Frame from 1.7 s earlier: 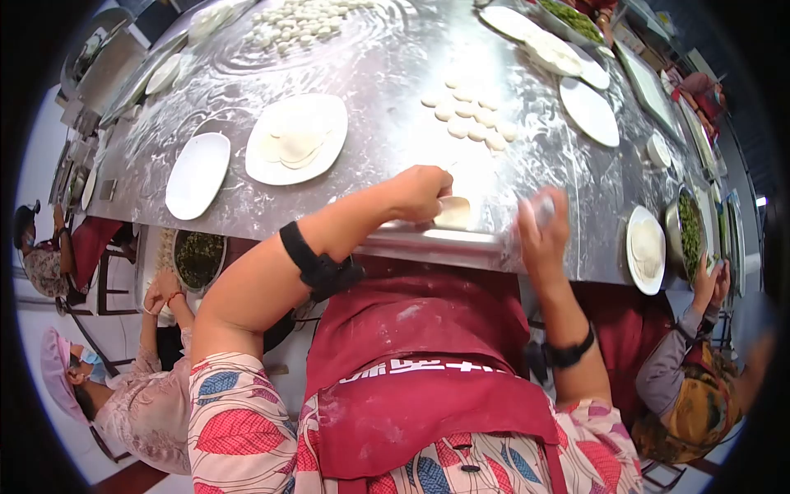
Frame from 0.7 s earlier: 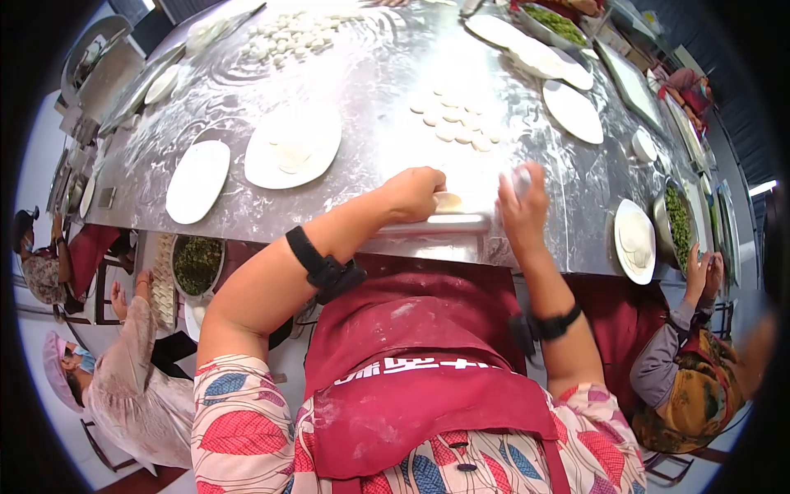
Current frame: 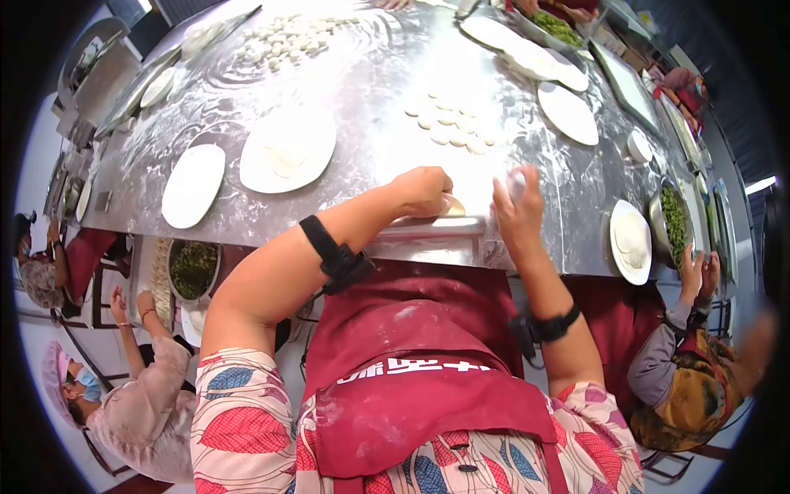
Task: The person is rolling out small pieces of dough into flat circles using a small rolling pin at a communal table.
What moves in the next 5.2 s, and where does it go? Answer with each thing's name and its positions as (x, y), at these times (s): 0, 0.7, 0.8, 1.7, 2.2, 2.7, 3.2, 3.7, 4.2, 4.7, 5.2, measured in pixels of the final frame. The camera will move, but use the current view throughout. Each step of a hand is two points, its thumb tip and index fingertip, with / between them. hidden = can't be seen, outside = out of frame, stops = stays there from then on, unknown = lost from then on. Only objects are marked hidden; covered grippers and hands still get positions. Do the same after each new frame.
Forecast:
steel rolling pin with handle: (430, 227) (429, 248) (426, 224) (405, 246) (420, 246) (423, 249) (424, 211) (430, 226) (427, 241) (424, 219) (422, 212)
round dough piece: (451, 207) (440, 216) (440, 203) (288, 146) stops
round dough piece: hidden hidden hidden hidden (427, 122) (433, 181) (428, 195) (437, 208) (436, 218) (444, 200) (443, 192)
left hand: (442, 202)/(441, 199) (437, 205)/(434, 205) (440, 203)/(437, 199) (290, 106)/(286, 108) (426, 118)/(425, 108) (430, 178)/(424, 168) (432, 195)/(429, 189) (435, 193)/(433, 191) (425, 206)/(425, 205) (429, 196)/(428, 195) (433, 189)/(427, 187)
right hand: (497, 181)/(512, 172) (504, 210)/(518, 203) (498, 174)/(512, 166) (503, 219)/(519, 211) (503, 217)/(519, 206) (505, 224)/(521, 213) (488, 152)/(502, 144) (499, 188)/(512, 179) (502, 206)/(516, 198) (492, 162)/(505, 156) (483, 152)/(495, 141)

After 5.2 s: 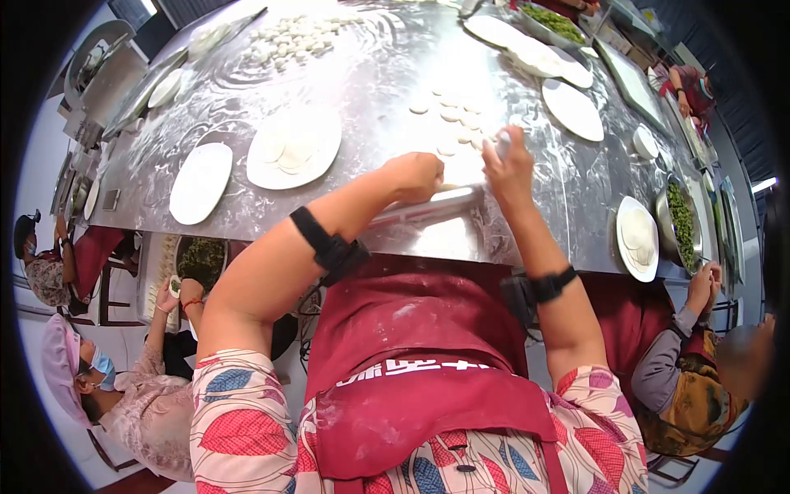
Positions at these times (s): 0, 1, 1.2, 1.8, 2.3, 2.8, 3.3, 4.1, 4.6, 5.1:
steel rolling pin with handle: (426, 207) (425, 206) (428, 237) (427, 243) (427, 243) (421, 236) (414, 240) (417, 236) stops
round dough piece: (447, 188) (450, 185) (447, 205) (440, 208) (439, 208) (431, 190) (309, 136) stops
left hand: (437, 185)/(431, 183) (440, 187)/(437, 186) (439, 187)/(437, 185) (434, 191)/(435, 191) (437, 194)/(435, 194) (423, 193)/(422, 184) (225, 180)/(220, 197) (320, 294)/(307, 296) (238, 238)/(232, 233) (407, 109)/(400, 102)
right hand: (486, 147)/(498, 136) (487, 146)/(501, 138) (506, 194)/(520, 186) (509, 206)/(523, 200) (507, 206)/(522, 200) (507, 201)/(521, 193) (508, 206)/(521, 198) (510, 199)/(522, 190) (507, 191)/(520, 180) (504, 197)/(519, 186)

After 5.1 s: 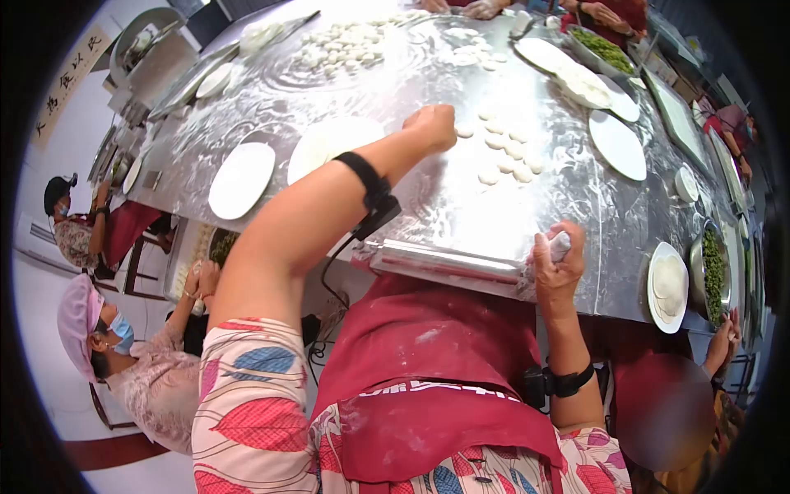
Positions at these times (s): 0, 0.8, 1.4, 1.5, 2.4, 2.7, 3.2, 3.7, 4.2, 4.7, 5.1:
steel rolling pin with handle: (451, 264) (461, 269) (466, 244) (466, 237) (462, 240) (462, 242) (462, 233) (463, 231) (464, 231) (461, 233) (462, 239)
round dough piece: (464, 131) (485, 220) hidden hidden (480, 224) (480, 227) (482, 220) (485, 218) (488, 216) (484, 219) (484, 227)
left hand: (451, 133)/(445, 124) (491, 212)/(487, 205) (471, 228)/(469, 225) (479, 218)/(476, 216) (478, 219)/(476, 216) (473, 220)/(471, 219) (477, 215)/(472, 214) (481, 213)/(478, 211) (485, 211)/(483, 208) (481, 215)/(478, 210) (482, 217)/(481, 214)
right hand: (538, 236)/(554, 226) (538, 243)/(554, 236) (535, 197)/(549, 191) (527, 184)/(541, 176) (532, 188)/(545, 182) (535, 190)/(549, 183) (527, 179)/(543, 171) (523, 174)/(540, 165) (525, 172)/(543, 165) (527, 180)/(544, 174) (530, 185)/(547, 177)

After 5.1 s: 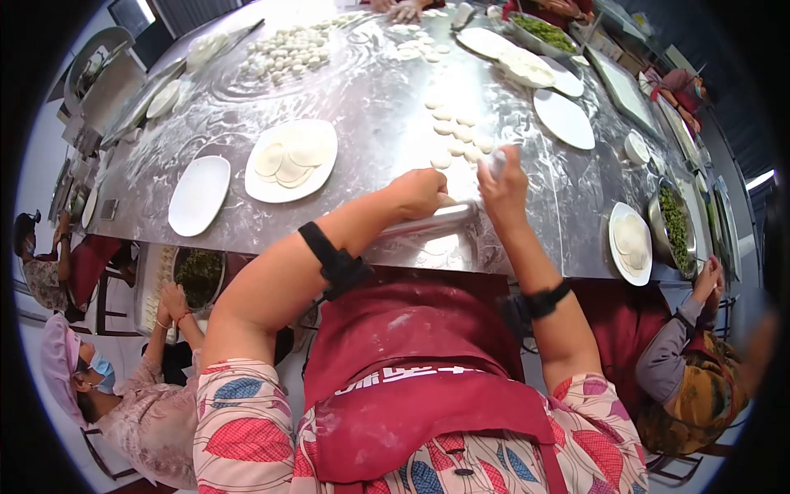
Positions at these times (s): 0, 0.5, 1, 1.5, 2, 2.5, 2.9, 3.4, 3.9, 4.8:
steel rolling pin with handle: (423, 222) (423, 220) (412, 251) (414, 251) (432, 255) (425, 247) (424, 241) (424, 248) stops
round dough piece: (446, 201) (435, 205) (328, 199) (277, 163) stops
round dough piece: (441, 159) (441, 159) (441, 159) (441, 159) (442, 196) (438, 212) (436, 219) (436, 221) (443, 213) (443, 213)
left hand: (439, 199)/(438, 197) (437, 200)/(436, 200) (373, 188)/(378, 179) (361, 124)/(357, 122) (445, 189)/(438, 179) (428, 197)/(430, 195) (434, 207)/(434, 201) (432, 202)/(429, 199) (429, 204)/(429, 199) (431, 208)/(432, 206)
right hand: (482, 163)/(498, 153) (485, 166)/(500, 157) (498, 213)/(513, 207) (501, 216)/(515, 209) (498, 226)/(516, 217) (494, 193)/(509, 184) (495, 197)/(509, 189) (495, 208)/(511, 199) stops

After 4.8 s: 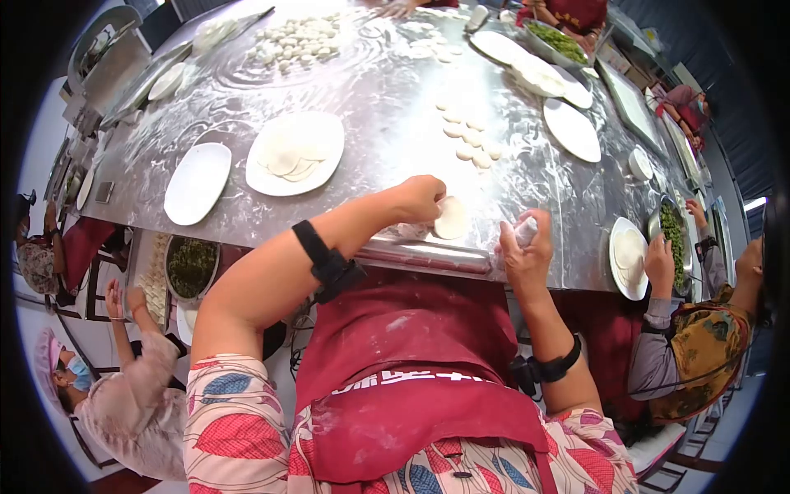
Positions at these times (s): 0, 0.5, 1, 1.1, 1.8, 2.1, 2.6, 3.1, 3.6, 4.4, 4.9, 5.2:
steel rolling pin with handle: (426, 256) (426, 257) (429, 258) (431, 235) (417, 259) (414, 260) (424, 257) (429, 256) (424, 259) (432, 255) stops
round dough piece: (449, 217) (450, 219) (452, 226) (454, 214) (425, 209) (293, 149) stops
round dough piece: hidden hidden hidden hidden hidden hidden hidden hidden (432, 197) (446, 222) (443, 228) (445, 230)
bunch of small dough pieces: (469, 137) (469, 137) (469, 137) (469, 137) (469, 137) (469, 137) (471, 136) (477, 156) (458, 170) stops
left hand: (438, 212)/(438, 210) (439, 214)/(441, 209) (442, 217)/(443, 214) (445, 207)/(443, 205) (418, 195)/(412, 188) (300, 118)/(291, 120) (458, 112)/(443, 90) (500, 186)/(508, 165) (422, 172)/(406, 163) (445, 219)/(442, 209) (435, 219)/(431, 212) (440, 214)/(439, 211)
right hand: (504, 216)/(521, 209) (504, 224)/(521, 217) (503, 222)/(522, 215) (498, 182)/(516, 175) (506, 232)/(522, 227) (505, 234)/(522, 229) (504, 237)/(524, 227) (502, 237)/(522, 228) (505, 235)/(524, 225) (502, 223)/(519, 215) (503, 211)/(520, 204) (503, 216)/(521, 209)

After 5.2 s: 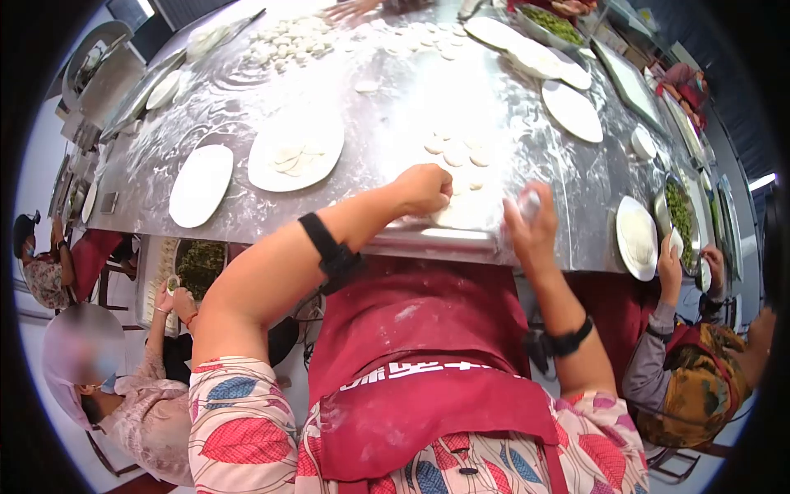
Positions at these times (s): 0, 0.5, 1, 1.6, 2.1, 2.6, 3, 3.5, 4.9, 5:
steel rolling pin with handle: (434, 240) (437, 239) (438, 226) (432, 213) (433, 215) (434, 214) (432, 215) (433, 211) (440, 248) (441, 248)
round dough piece: (449, 216) (453, 215) (459, 208) (461, 192) (464, 194) (462, 193) (458, 194) (453, 191) (302, 151) (302, 151)
left hand: (443, 200)/(442, 197) (441, 205)/(440, 205) (448, 204)/(445, 200) (449, 191)/(446, 189) (456, 195)/(450, 192) (452, 194)/(449, 190) (449, 195)/(446, 191) (445, 192)/(439, 187) (460, 184)/(456, 175) (456, 193)/(449, 181)
right hand: (506, 199)/(524, 190) (506, 201)/(522, 192) (503, 180)/(522, 171) (492, 157)/(511, 148) (493, 160)/(514, 150) (495, 160)/(515, 149) (493, 161)/(513, 152) (489, 156)/(509, 143) (509, 222)/(530, 210) (508, 223)/(529, 210)

